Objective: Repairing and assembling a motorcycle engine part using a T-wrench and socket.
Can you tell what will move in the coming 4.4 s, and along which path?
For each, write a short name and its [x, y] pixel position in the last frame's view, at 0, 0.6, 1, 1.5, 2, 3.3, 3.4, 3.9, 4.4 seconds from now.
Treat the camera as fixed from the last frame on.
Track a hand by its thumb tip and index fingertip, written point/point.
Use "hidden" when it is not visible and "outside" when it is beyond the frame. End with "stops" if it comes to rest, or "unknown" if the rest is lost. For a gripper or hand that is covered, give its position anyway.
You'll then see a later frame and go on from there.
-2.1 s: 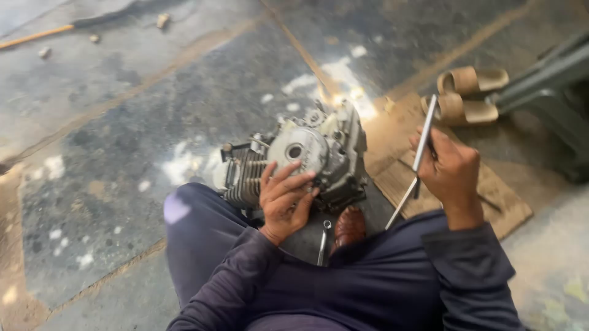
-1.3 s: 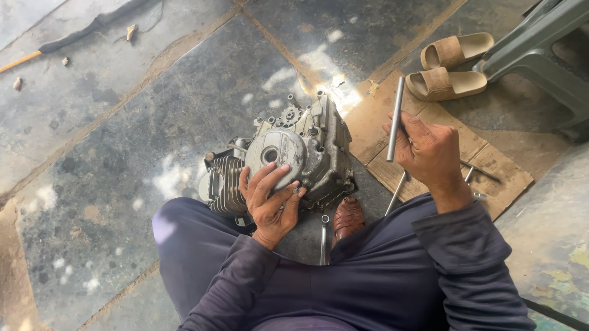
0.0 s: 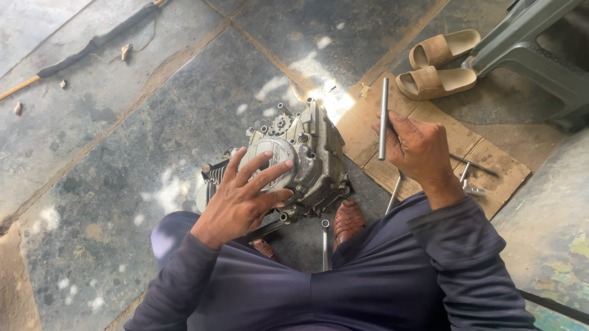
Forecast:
steel T-handle socket wrench: [384, 120] [382, 125] [383, 127] [401, 107] hidden [396, 109] [404, 103] [430, 92] [417, 89]
left hand: [271, 204]/[291, 196] [290, 203]/[291, 197] [305, 204]/[296, 191] [307, 206]/[291, 177] [309, 206]/[295, 176] [305, 203]/[287, 177] stops
right hand: [375, 125]/[379, 113] [376, 132]/[380, 113] [378, 133]/[376, 115] [389, 118]/[396, 105] [455, 94]/[462, 78] [395, 113]/[394, 98] [400, 109]/[399, 92] [416, 93]/[416, 80] [404, 89]/[403, 81]

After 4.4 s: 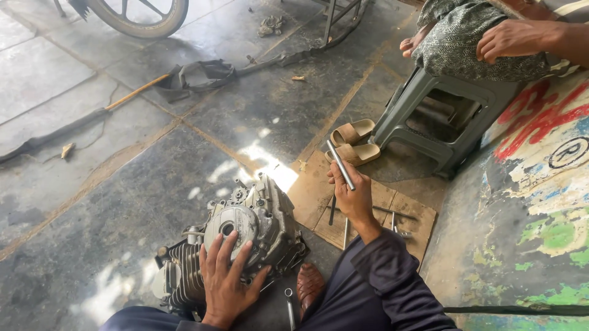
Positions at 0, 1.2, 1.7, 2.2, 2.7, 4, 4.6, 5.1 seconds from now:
steel T-handle socket wrench: [341, 166] [365, 162] [361, 162] stops
left hand: [265, 271]/[248, 243] [264, 269]/[210, 240] [264, 269]/[210, 239] [267, 271]/[211, 239] [271, 273]/[213, 240] stops
right hand: [332, 167]/[330, 161] [356, 161]/[356, 153] [353, 161]/[351, 155] [350, 164]/[347, 157] [351, 168]/[348, 167] stops

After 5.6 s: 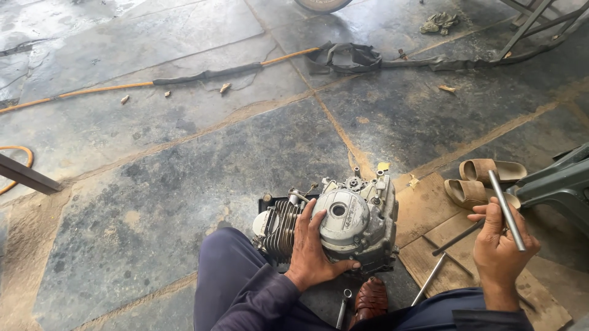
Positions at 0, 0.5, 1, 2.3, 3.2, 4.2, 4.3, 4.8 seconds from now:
steel T-handle socket wrench: [504, 211] [508, 211] [533, 221] [339, 173] [322, 187] [334, 172] [341, 177] [355, 168]
left hand: [357, 266]/[322, 208] [356, 265]/[322, 207] [351, 260]/[337, 227] [352, 244]/[345, 234] [347, 231]/[344, 227] [347, 230]/[341, 219] [346, 230]/[345, 218] [343, 226]/[343, 216]
right hand: [492, 202]/[489, 201] [495, 205]/[492, 201] [533, 219]/[509, 209] [338, 197]/[333, 179] [331, 213]/[328, 196] [324, 208]/[326, 201] [331, 210]/[327, 202] [322, 202]/[337, 198]

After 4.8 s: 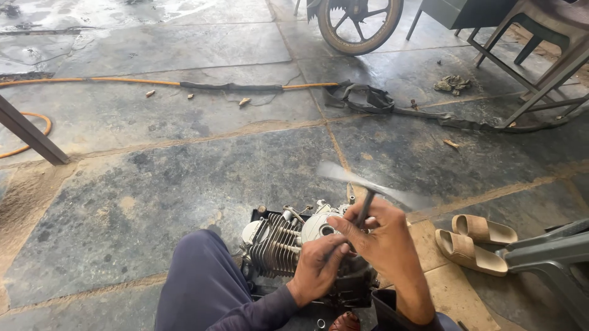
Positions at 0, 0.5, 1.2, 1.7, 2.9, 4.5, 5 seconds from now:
steel T-handle socket wrench: [368, 195] [342, 197] [356, 199] [341, 204] [380, 216] [362, 196] [325, 192]
left hand: [347, 249]/[348, 239] [344, 249]/[349, 242] [350, 255]/[343, 239] [351, 256]/[344, 230] [355, 265]/[347, 252] unknown
right hand: [333, 220]/[347, 220] [335, 231]/[335, 219] [341, 229]/[342, 214] [336, 232]/[332, 222] [343, 211]/[358, 232] [377, 185]/[352, 211] [358, 198]/[338, 207]

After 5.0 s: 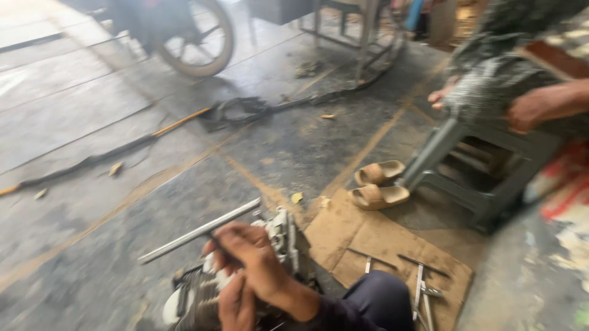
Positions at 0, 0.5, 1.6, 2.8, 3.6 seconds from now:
steel T-handle socket wrench: [208, 234] [225, 233] [234, 232] [237, 228] [240, 216]
left hand: [249, 284]/[252, 275] [264, 272]/[251, 277] [264, 280]/[265, 275] [265, 282]/[267, 272] [261, 285]/[260, 267]
right hand: [225, 231]/[211, 250] [223, 254]/[219, 245] [233, 248]/[230, 246] [231, 249]/[236, 243] [240, 238]/[235, 235]

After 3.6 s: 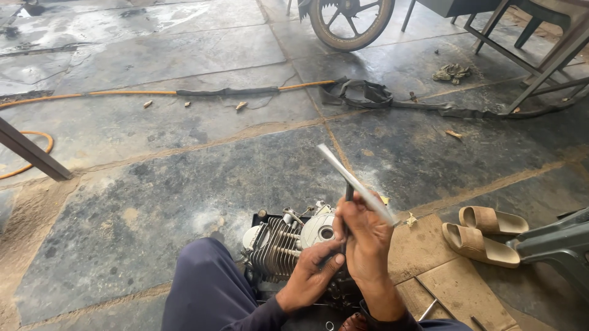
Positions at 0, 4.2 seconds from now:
steel T-handle socket wrench: [352, 188] outside
right hand: [352, 207]/[347, 202] outside

